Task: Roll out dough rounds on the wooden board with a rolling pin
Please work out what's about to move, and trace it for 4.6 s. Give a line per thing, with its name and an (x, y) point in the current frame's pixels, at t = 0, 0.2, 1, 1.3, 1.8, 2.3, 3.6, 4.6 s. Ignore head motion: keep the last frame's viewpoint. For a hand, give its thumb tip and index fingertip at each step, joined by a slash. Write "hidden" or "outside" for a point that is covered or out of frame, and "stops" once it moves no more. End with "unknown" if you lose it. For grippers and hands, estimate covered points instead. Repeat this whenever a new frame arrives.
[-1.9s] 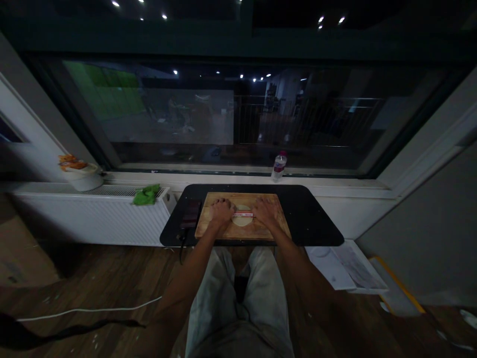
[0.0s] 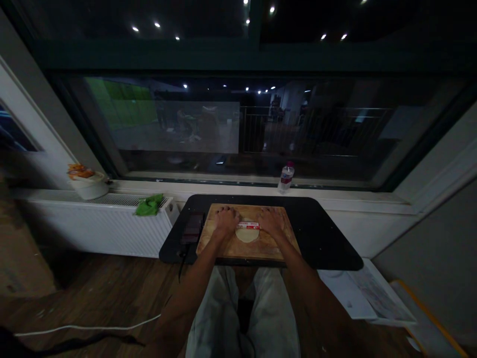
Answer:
left hand: (236, 212)/(233, 213) (236, 216)/(233, 217) (236, 222)/(233, 223) (235, 224)/(234, 224) (236, 220)/(234, 223) (236, 215)/(233, 217) (237, 224)/(234, 226) (237, 216)/(234, 218)
right hand: (259, 214)/(261, 209) (259, 218)/(261, 212) (259, 221)/(261, 222) (259, 223)/(261, 222) (258, 219)/(260, 216) (258, 215)/(260, 211) (263, 224)/(264, 225) (262, 217)/(264, 214)

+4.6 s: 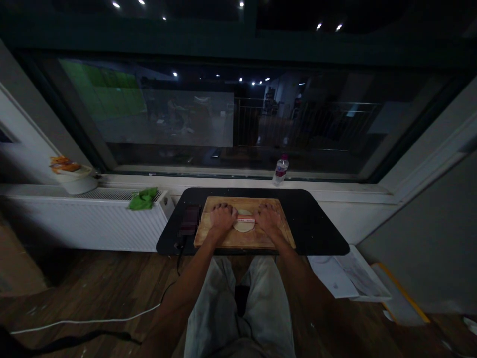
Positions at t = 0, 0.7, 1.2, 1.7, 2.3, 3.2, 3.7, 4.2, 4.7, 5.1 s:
wooden rolling pin with red and white label: (245, 220) (245, 218) (244, 221) (245, 226) (244, 227) (244, 232) (244, 232) (244, 230) stops
left hand: (233, 207)/(231, 210) (232, 209)/(230, 212) (233, 214)/(231, 217) (231, 220)/(231, 219) (230, 223)/(232, 221) (231, 233)/(233, 227) (231, 230)/(233, 224) (232, 226)/(233, 222) stops
right hand: (258, 208)/(260, 206) (257, 209)/(259, 208) (258, 214)/(259, 215) (259, 221)/(260, 216) (260, 225)/(260, 217) (261, 232)/(261, 223) (261, 230)/(260, 221) (260, 227)/(259, 219) (259, 225)/(259, 218) (258, 222)/(258, 216)

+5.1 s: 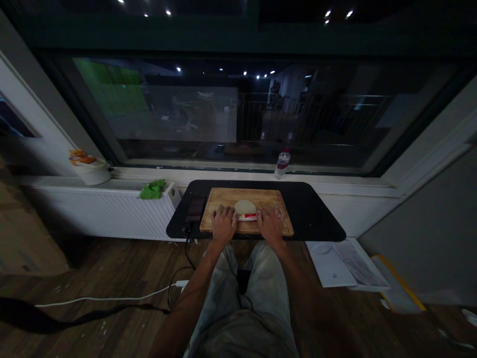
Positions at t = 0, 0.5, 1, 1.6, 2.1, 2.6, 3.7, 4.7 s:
wooden rolling pin with red and white label: (245, 217) (246, 215) (246, 215) (246, 214) (246, 215) (247, 212) (248, 208) (246, 203)
left hand: (234, 213)/(235, 209) (237, 215)/(236, 211) (237, 215)/(235, 211) (236, 208)/(235, 209) (236, 207)/(236, 207) (236, 203)/(235, 204) (236, 196)/(235, 197) (231, 185)/(231, 186)
right hand: (259, 212)/(260, 207) (258, 205)/(258, 203) (257, 204)/(258, 204) (259, 208)/(260, 207) (259, 211)/(259, 208) (259, 207)/(260, 205) (258, 198)/(260, 197) (258, 188)/(260, 187)

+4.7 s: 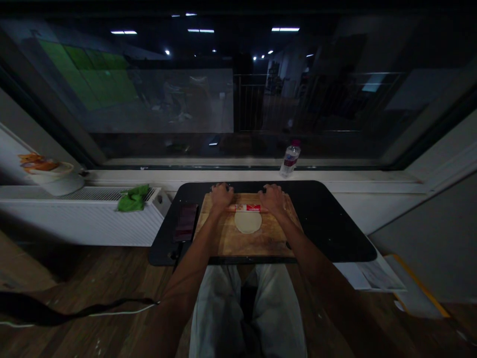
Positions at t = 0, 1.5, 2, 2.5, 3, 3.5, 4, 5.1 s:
left hand: (229, 187)/(229, 188) (234, 185)/(233, 185) (237, 194)/(232, 193) (237, 202)/(234, 199) (234, 206)/(232, 206) (235, 211)/(235, 201) (251, 227)/(250, 211) (244, 227)/(248, 217)
right hand: (262, 191)/(264, 188) (267, 192)/(268, 190) (268, 198)/(268, 191) (268, 206)/(268, 197) (261, 215)/(258, 207) (265, 211)/(263, 204) (265, 210)/(264, 204) (250, 228)/(249, 208)

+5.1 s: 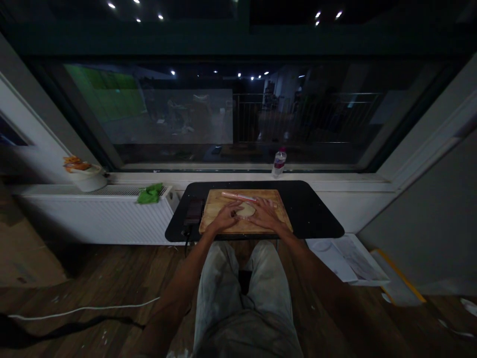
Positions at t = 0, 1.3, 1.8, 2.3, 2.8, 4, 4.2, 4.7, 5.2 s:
wooden rolling pin with red and white label: (244, 199) (246, 198) (248, 197) (252, 197) stops
left hand: (242, 217)/(245, 210) (242, 216)/(244, 217) (243, 217)/(245, 218) (238, 215)/(240, 214) (243, 214)/(244, 213) (237, 212)/(238, 205) (239, 211)/(239, 206) (239, 198)/(241, 195) (244, 201)/(242, 200)
right hand: (247, 217)/(246, 202) (248, 217)/(244, 213) (249, 217)/(243, 212) (259, 208)/(252, 197) (261, 206)/(257, 197) stops

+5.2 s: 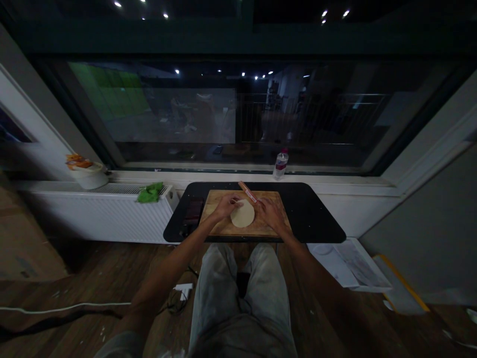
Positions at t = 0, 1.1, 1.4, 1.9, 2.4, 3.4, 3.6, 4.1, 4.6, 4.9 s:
flat pale dough round: (242, 214) (240, 216) (240, 216) (241, 217) (240, 220) (240, 202) (239, 205) (239, 207) (238, 212) (238, 212)
left hand: (243, 203)/(241, 202) (236, 209)/(239, 210) (234, 211)/(240, 211) (241, 207)/(240, 207) (240, 209)/(237, 211) (235, 201)/(242, 200) (233, 198)/(241, 199) (236, 205)/(239, 205) (237, 220)/(235, 203) (237, 221)/(234, 205)
right hand: (258, 205)/(254, 201) (244, 207)/(242, 210) stops

